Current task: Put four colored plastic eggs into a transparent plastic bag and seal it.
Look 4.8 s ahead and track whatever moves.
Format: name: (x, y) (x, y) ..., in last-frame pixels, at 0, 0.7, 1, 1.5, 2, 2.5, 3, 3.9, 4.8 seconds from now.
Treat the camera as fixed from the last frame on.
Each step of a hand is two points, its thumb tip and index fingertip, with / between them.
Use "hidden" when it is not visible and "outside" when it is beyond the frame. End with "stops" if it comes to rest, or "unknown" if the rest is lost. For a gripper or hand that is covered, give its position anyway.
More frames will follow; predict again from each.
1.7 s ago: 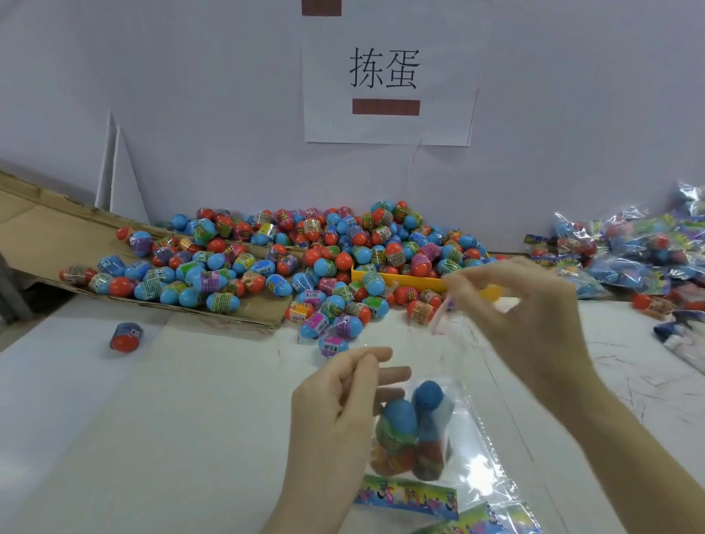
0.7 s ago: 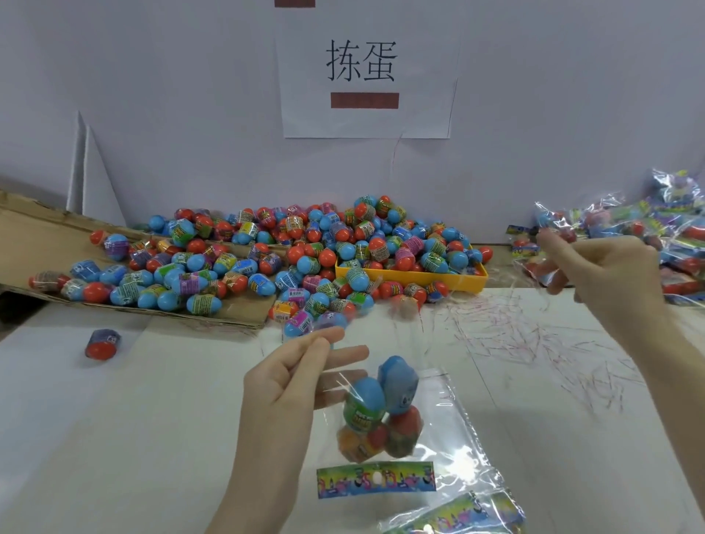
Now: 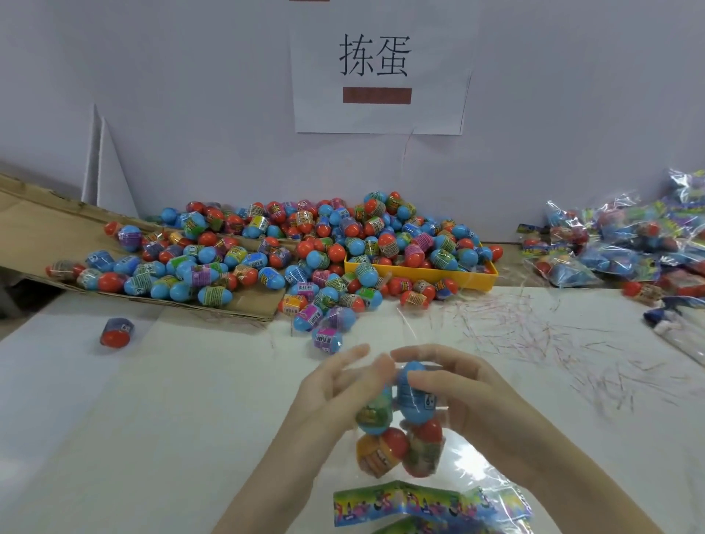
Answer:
clear bag of four eggs: (399, 427) (385, 437) (384, 440) (382, 441) (380, 438) (377, 447) (376, 460) (374, 461) (409, 448)
left hand: (401, 358)/(387, 345) (359, 376)/(380, 377) (354, 384)/(376, 385) (349, 389)/(362, 379) (337, 391)/(346, 381) (327, 407)/(336, 401) (323, 423)/(337, 428) (355, 441)/(348, 420) (385, 412)/(400, 418)
right hand: (404, 380)/(382, 362) (420, 373)/(400, 370) (427, 378)/(398, 370) (425, 391)/(403, 377) (424, 390)/(409, 373) (427, 395)/(422, 403) (428, 401)/(423, 415) (359, 450)/(345, 376) (438, 440)/(394, 408)

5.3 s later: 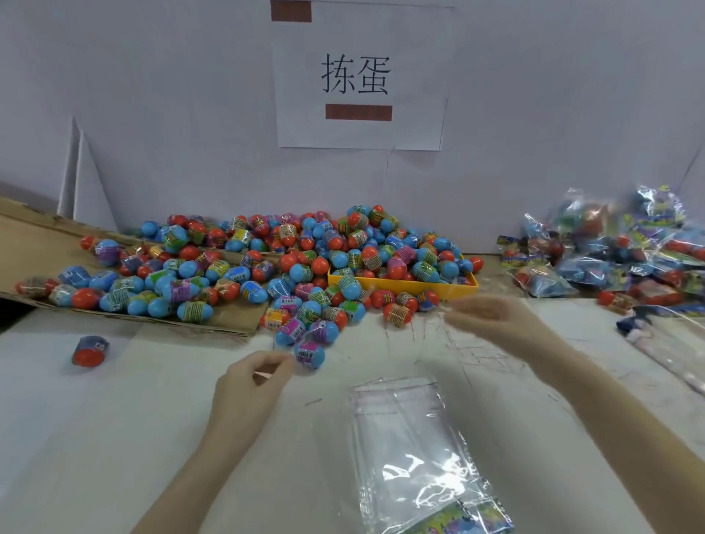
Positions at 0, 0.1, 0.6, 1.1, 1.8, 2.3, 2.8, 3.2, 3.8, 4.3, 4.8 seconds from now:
clear bag with colorful header: (413, 454) (413, 454) (394, 456) (379, 396) (377, 378) (354, 353) (311, 429) (261, 422) (292, 371) (324, 372) (331, 428)
blue egg with purple label: (310, 355) (310, 355) (310, 355) (310, 355) (310, 355) (310, 355) (310, 355) (312, 355) (322, 350) (327, 362) (326, 396)
left hand: (295, 357)/(300, 358) (313, 368)/(312, 372) (351, 406)/(344, 392) (363, 377)/(382, 370) (399, 410)/(370, 389) (343, 382)/(348, 390) (310, 389)/(323, 399) (277, 395)/(270, 385) (331, 379)/(317, 356) (374, 401)/(367, 332) (377, 426)/(369, 369)
right hand: (437, 326)/(431, 308) (412, 391)/(399, 353) (405, 434)/(390, 418) (449, 395)/(423, 291) (404, 383)/(395, 320) (311, 463)/(361, 346) (320, 433)/(292, 423) (296, 364)/(294, 331) (304, 402)/(308, 328) (326, 391)/(316, 323) (314, 429)/(305, 355)

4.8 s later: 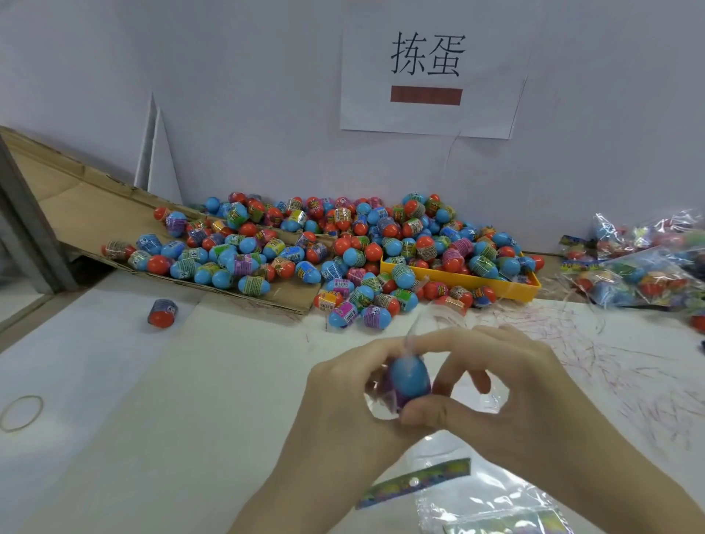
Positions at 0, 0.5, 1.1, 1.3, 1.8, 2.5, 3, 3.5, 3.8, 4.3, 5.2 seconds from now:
clear bag with colorful header: (408, 413) (425, 435) (427, 442) (416, 451) (380, 441) (379, 426) (419, 406) (427, 440) (422, 431) (427, 429) (385, 438)
blue egg with purple label: (408, 380) (397, 377) (412, 375) (410, 397) (364, 457) (365, 437) (395, 423) (399, 440) (396, 437) (392, 433) (366, 455)
blue egg with purple label: (376, 317) (376, 317) (376, 317) (376, 317) (376, 317) (437, 271) (446, 336) (452, 386) (457, 335) (453, 374) (404, 439)
left hand: (457, 417)/(449, 359) (455, 395)/(448, 351) (406, 369)/(427, 342) (409, 373)/(439, 357) (409, 455)/(406, 409) (410, 432)/(389, 370) (468, 438)/(431, 365) (491, 453)/(463, 372) (473, 430)/(456, 377) (459, 412)/(452, 355) (374, 386)/(390, 386)
right hand: (400, 411)/(385, 337) (392, 427)/(378, 350) (407, 397)/(404, 337) (400, 412)/(395, 344) (403, 277)/(405, 265) (419, 278)/(436, 254) (414, 372)/(432, 314) (449, 431)/(434, 366) (461, 362)/(454, 313) (463, 401)/(431, 359) (400, 289)/(397, 275)

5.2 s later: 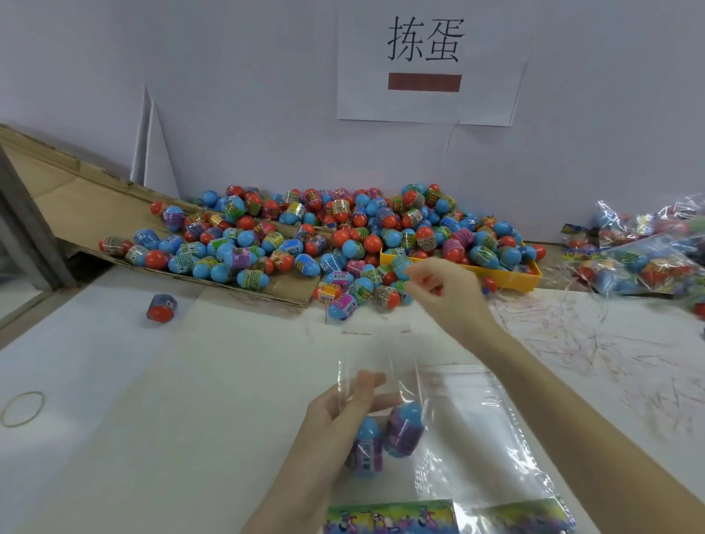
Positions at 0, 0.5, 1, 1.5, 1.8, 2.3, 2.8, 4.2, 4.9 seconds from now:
clear bag with colorful header: (386, 429) (386, 416) (415, 410) (417, 417) (413, 433) (406, 419) (398, 418) (408, 440) (412, 450)
blue egg with purple label: (367, 446) (372, 437) (389, 421) (393, 431) (394, 451) (382, 450) (376, 450) (389, 470) (391, 476)
blue egg with purple label: (404, 429) (408, 418) (432, 415) (437, 428) (440, 443) (423, 437) (414, 440) (430, 468) (432, 473)
red egg with green label: (387, 296) (396, 281) (432, 322) (434, 362) (414, 389) (371, 388) (369, 385) (389, 415) (394, 429)
blue egg with green label: (403, 291) (403, 291) (403, 291) (403, 291) (403, 291) (403, 291) (408, 269) (425, 414) (427, 421)
left hand: (374, 378)/(391, 378) (419, 429)/(389, 368) (428, 419)/(409, 366) (437, 423)/(420, 374) (448, 438)/(434, 393) (428, 408)/(417, 375) (404, 402)/(406, 373) (420, 422)/(425, 384) (387, 361)/(412, 361)
right hand: (400, 280)/(397, 267) (392, 286)/(388, 256) (416, 347)/(417, 302) (416, 363)/(390, 320) (402, 382)/(379, 354) (408, 262)/(402, 262) (410, 263)/(410, 247) (405, 341)/(396, 310) (386, 344)/(380, 346)

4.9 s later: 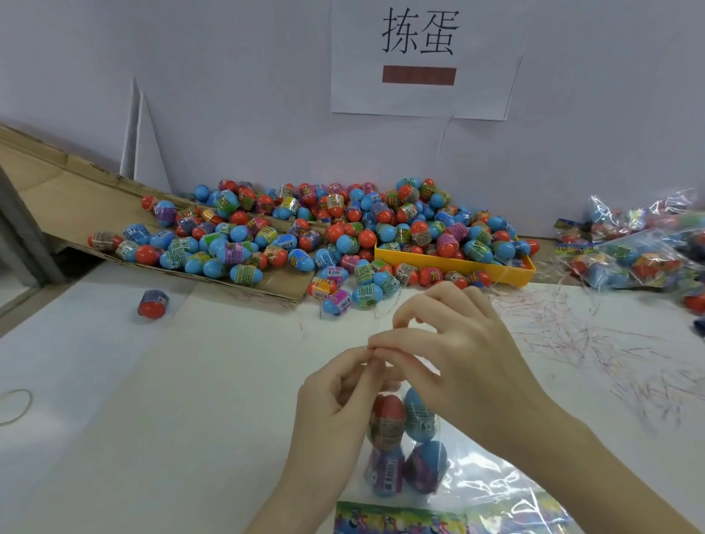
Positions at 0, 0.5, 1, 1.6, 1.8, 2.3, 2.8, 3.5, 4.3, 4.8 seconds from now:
clear bag with colorful header: (405, 443) (405, 445) (400, 445) (402, 429) (401, 428) (398, 430) (400, 430) (400, 427) (401, 433) (398, 436)
blue egg with purple label: (384, 469) (385, 472) (380, 475) (387, 463) (388, 463) (384, 464) (384, 458) (384, 450) (385, 455) (382, 458)
blue egg with purple label: (425, 466) (426, 468) (421, 469) (423, 449) (423, 448) (420, 451) (422, 450) (422, 445) (423, 452) (422, 458)
red egg with green label: (387, 422) (386, 423) (379, 428) (376, 417) (377, 417) (374, 417) (378, 412) stops
blue egg with green label: (420, 414) (418, 421) (411, 415) (410, 399) (411, 399) (408, 400) (416, 400) (414, 399) (412, 403) (413, 409)
thin adhesive liner strip: hidden hidden (418, 325) (583, 247) hidden hidden hidden hidden hidden hidden
left hand: (380, 355)/(406, 355) (380, 360)/(415, 380) (366, 366)/(391, 362) (352, 359)/(375, 352) (351, 359)/(374, 352) (351, 356)/(373, 350) (355, 351)/(378, 344) (388, 383)/(382, 345) (388, 394)/(397, 378) (361, 377)/(392, 369)
right hand: (379, 338)/(374, 340) (379, 326)/(401, 349) (436, 289)/(437, 302) (649, 233)/(585, 251) (585, 277)/(600, 325) (628, 236)/(571, 249) (529, 254)/(566, 214) (413, 394)/(408, 381) (442, 385)/(416, 371) (441, 384)/(423, 382)

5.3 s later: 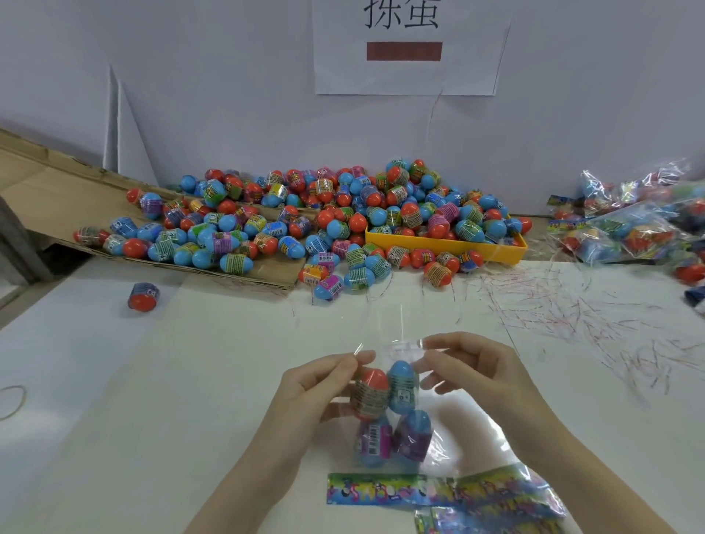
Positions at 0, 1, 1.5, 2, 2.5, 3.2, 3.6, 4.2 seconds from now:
clear bag with colorful header: (390, 416) (391, 420) (385, 424) (382, 430) (379, 437) (385, 424) (430, 439) (683, 193)
blue egg with purple label: (373, 439) (376, 441) (370, 445) (367, 453) (367, 461) (363, 439) (403, 465) hidden
blue egg with purple label: (412, 436) (415, 438) (408, 442) (406, 448) (405, 456) (410, 444) (454, 471) hidden
red egg with green label: (370, 394) (365, 394) (361, 396) (358, 403) (356, 408) (365, 379) (400, 396) hidden
blue egg with green label: (402, 388) (399, 389) (396, 392) (391, 398) (389, 404) (403, 375) (437, 398) hidden
left hand: (354, 361)/(379, 356) (341, 376)/(354, 364) (341, 389)/(341, 375) (319, 395)/(337, 391) (343, 411)/(338, 390) (377, 387)/(390, 362) (394, 370)/(423, 394) (447, 459)/(435, 465)
right hand: (417, 361)/(412, 351) (441, 374)/(420, 354) (435, 377)/(434, 382) (432, 376)/(419, 383) (443, 370)/(427, 365) (380, 403)/(364, 370) (440, 415)/(409, 392) (479, 384)/(453, 343)

